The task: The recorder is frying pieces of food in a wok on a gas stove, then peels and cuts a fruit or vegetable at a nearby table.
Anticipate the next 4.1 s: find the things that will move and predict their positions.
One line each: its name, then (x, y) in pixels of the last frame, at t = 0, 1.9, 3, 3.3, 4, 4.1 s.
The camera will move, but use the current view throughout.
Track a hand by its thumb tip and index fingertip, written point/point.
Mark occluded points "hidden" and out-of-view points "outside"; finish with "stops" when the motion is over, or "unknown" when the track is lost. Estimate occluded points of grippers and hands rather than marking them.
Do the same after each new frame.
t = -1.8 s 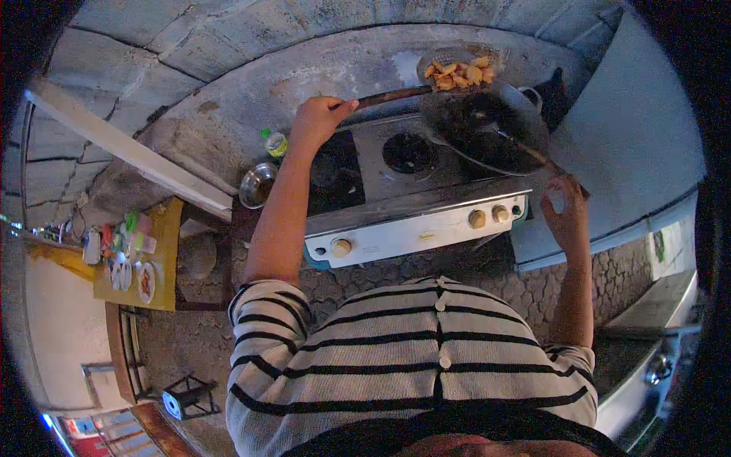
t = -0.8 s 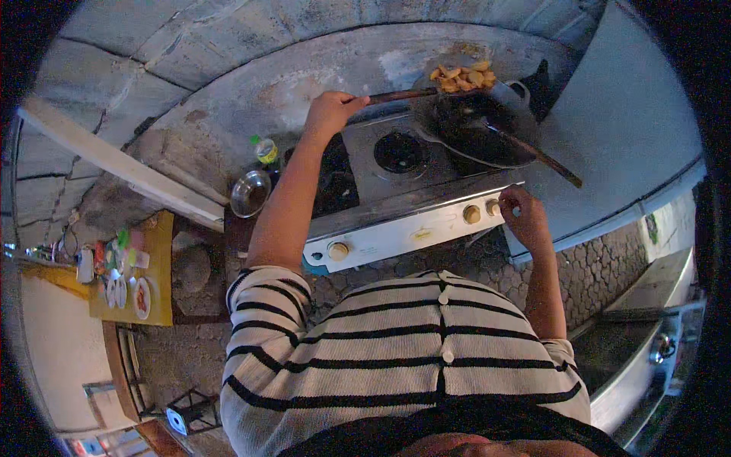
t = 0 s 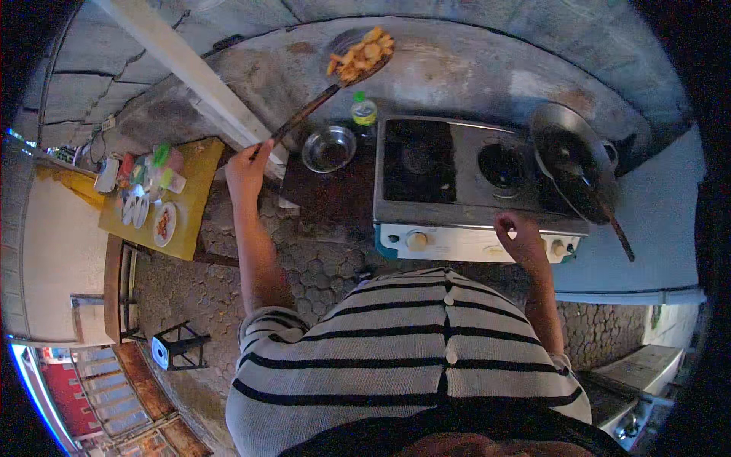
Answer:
wire skimmer with wooden handle holding fried pieces: (354, 62) (341, 146) stops
left hand: (273, 142)/(263, 146) (288, 258)/(298, 251) (174, 333)/(175, 325) (150, 313)/(152, 307) (129, 262)/(136, 261) (129, 248)/(135, 248)
right hand: (500, 227)/(501, 222) (396, 281)/(398, 278) (180, 270)/(179, 268) (163, 249)/(163, 248) (155, 239)/(156, 237) (147, 239)/(147, 238)

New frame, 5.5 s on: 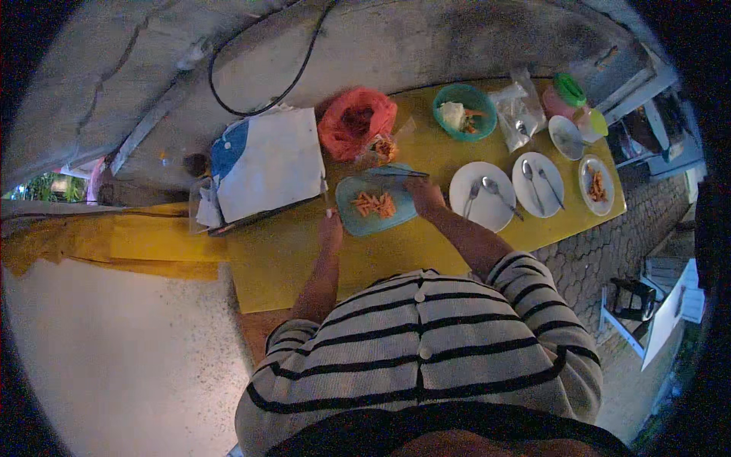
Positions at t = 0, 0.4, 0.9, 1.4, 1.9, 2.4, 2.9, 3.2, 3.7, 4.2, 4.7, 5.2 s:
light blue cutting board: (378, 200) (364, 207) (366, 227) (414, 192) (525, 135) (544, 127) (562, 128) (568, 126) (567, 123) (498, 148) (390, 224) (380, 217)
small knife with white handle: (329, 203) (321, 206) (314, 230) (346, 203) (482, 139) (516, 127) (548, 123) (558, 113) (556, 103) (433, 148) (326, 245) (335, 245)
large knife with dark handle: (395, 183) (374, 189) (387, 196) (433, 209) (529, 168) (552, 144) (570, 146) (559, 141) (571, 153) (530, 166) (388, 241) (384, 234)
pile of orange vegetable sticks: (372, 205) (364, 212) (362, 235) (410, 200) (518, 141) (541, 129) (559, 133) stops
left hand: (332, 210)/(334, 214) (336, 215)/(338, 222) (329, 242)/(332, 243) (367, 212)/(364, 215) (482, 148)/(476, 150) (510, 134)/(506, 136) (540, 137)/(532, 134) (550, 130)/(540, 128) (543, 124)/(534, 121) (430, 169)/(419, 174) (335, 257)/(335, 256) (341, 255)/(333, 250)
right hand: (410, 192)/(402, 179) (412, 203)/(402, 186) (423, 221)/(413, 204) (460, 243)/(455, 228) (543, 205)/(539, 192) (565, 180)/(560, 167) (572, 180)/(571, 167) (566, 181)/(565, 169) (571, 180)/(569, 168) (541, 193)/(534, 179) (426, 256)/(408, 247) (390, 217)/(385, 215)

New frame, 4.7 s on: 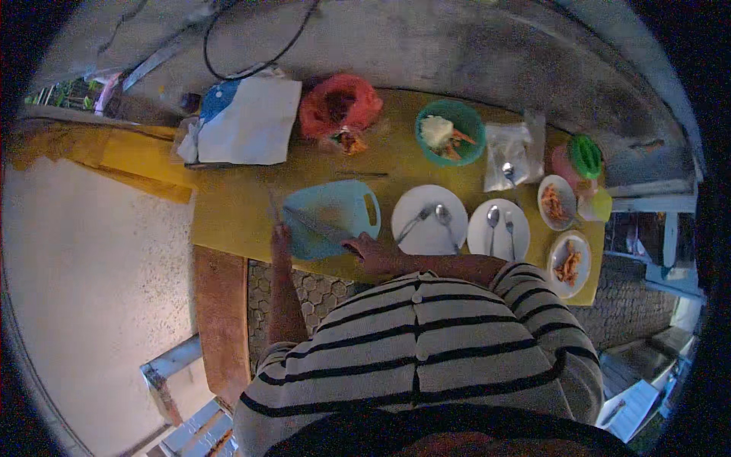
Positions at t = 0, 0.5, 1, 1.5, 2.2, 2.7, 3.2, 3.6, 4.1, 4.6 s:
small knife with white handle: (274, 213) (289, 214) (295, 185) (290, 190) stops
red plastic bag: (340, 107) (340, 107) (334, 106) (344, 116) (359, 111) (363, 110) (346, 107) (338, 118) (332, 121) (332, 121)
red-skinned sweet potato: hidden hidden hidden hidden hidden hidden (362, 110) (350, 140) (347, 149) (295, 191)
left hand: (282, 226)/(285, 224) (294, 225)/(290, 217) (309, 174)/(308, 163) (335, 111)/(340, 98) (345, 123)/(344, 105) (340, 113)/(342, 87) (311, 114)/(321, 87) (300, 127)/(308, 97) (330, 146)/(330, 131) (280, 174)/(296, 176)
right hand: (358, 259)/(345, 244) (340, 210)/(338, 207) (331, 123)/(330, 111) (388, 126)/(390, 105) (380, 108)/(380, 103) (380, 127)/(381, 112) (355, 118)/(366, 94) (349, 151)/(359, 125) (343, 165)/(358, 152) (334, 235)/(331, 213)

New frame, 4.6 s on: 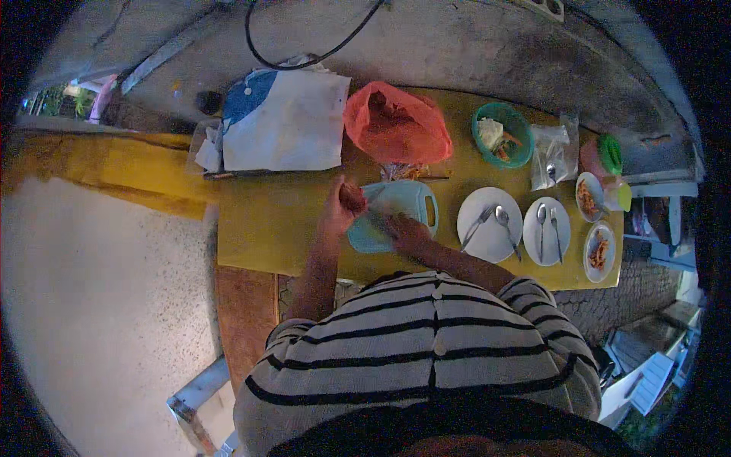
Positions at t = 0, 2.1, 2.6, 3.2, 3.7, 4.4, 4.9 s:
small knife with white handle: (373, 197) (584, 384) (580, 391) (571, 385) (557, 355) (505, 241) (447, 200)
red-skinned sweet potato: (352, 198) (570, 303) (564, 306) (557, 306) (531, 281) (467, 197) (422, 186)
left hand: (335, 179)/(352, 180) (572, 289)/(582, 290) (568, 289)/(579, 290) (556, 292)/(572, 289) (525, 267)/(543, 263) (455, 183)/(472, 183) (410, 177)/(421, 177)
right hand: (394, 242)/(388, 219) (560, 349)/(583, 323) (562, 349)/(589, 320) (555, 345)/(576, 317) (542, 318)/(553, 286) (490, 228)/(487, 190) (454, 193)/(435, 165)

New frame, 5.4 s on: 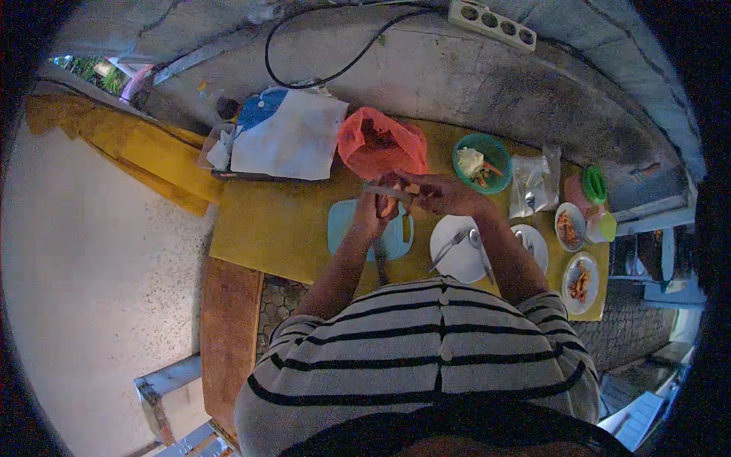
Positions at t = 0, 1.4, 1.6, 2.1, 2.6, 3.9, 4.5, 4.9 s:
small knife with white handle: (393, 193) (379, 194) (379, 193) (384, 169) (376, 180) (369, 194) (373, 195) (369, 187)
red-skinned sweet potato: (388, 195) (384, 189) (385, 188) (384, 196) (366, 185) (383, 177) (386, 191) (390, 187)
left hand: (373, 183)/(392, 191) (369, 186)/(379, 183) (363, 185)/(373, 173) (369, 189)/(378, 185) (346, 169)/(369, 165) (361, 168)/(388, 171) (372, 183)/(391, 180) (386, 186)/(394, 182)
right hand: (414, 203)/(401, 175) (399, 207)/(391, 173) (399, 207)/(392, 177) (404, 200)/(392, 175) (404, 198)/(397, 173) (400, 206)/(394, 160) stops

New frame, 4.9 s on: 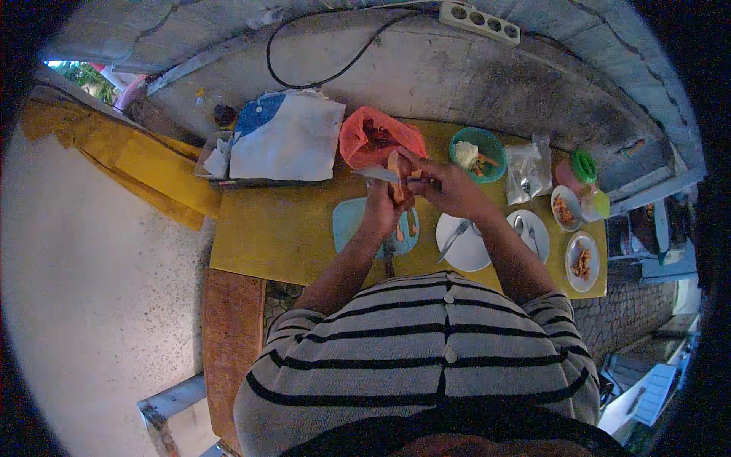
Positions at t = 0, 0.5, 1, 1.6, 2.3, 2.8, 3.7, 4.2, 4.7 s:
small knife with white handle: (382, 175) (380, 177) (383, 168) (388, 160) (408, 141) (504, 237) (634, 311) (665, 282) (674, 261)
red-skinned sweet potato: (399, 177) (396, 180) (395, 175) (396, 182) (382, 165) (487, 211) (618, 323) (655, 293) (668, 275)
left hand: (395, 175)/(401, 173) (377, 173)/(396, 172) (370, 164)/(396, 164) (380, 168)/(393, 160) (363, 149)/(375, 145) (489, 208)/(492, 196) (625, 320)/(620, 321) (661, 288)/(657, 290) (672, 270)/(668, 270)
right hand: (414, 190)/(406, 150) (415, 190)/(404, 156) (415, 185)/(404, 152) (417, 179)/(407, 151) (425, 159)/(420, 140) (516, 205)/(514, 191) (622, 353)/(622, 346) (631, 357)/(630, 355) (651, 335)/(651, 332)

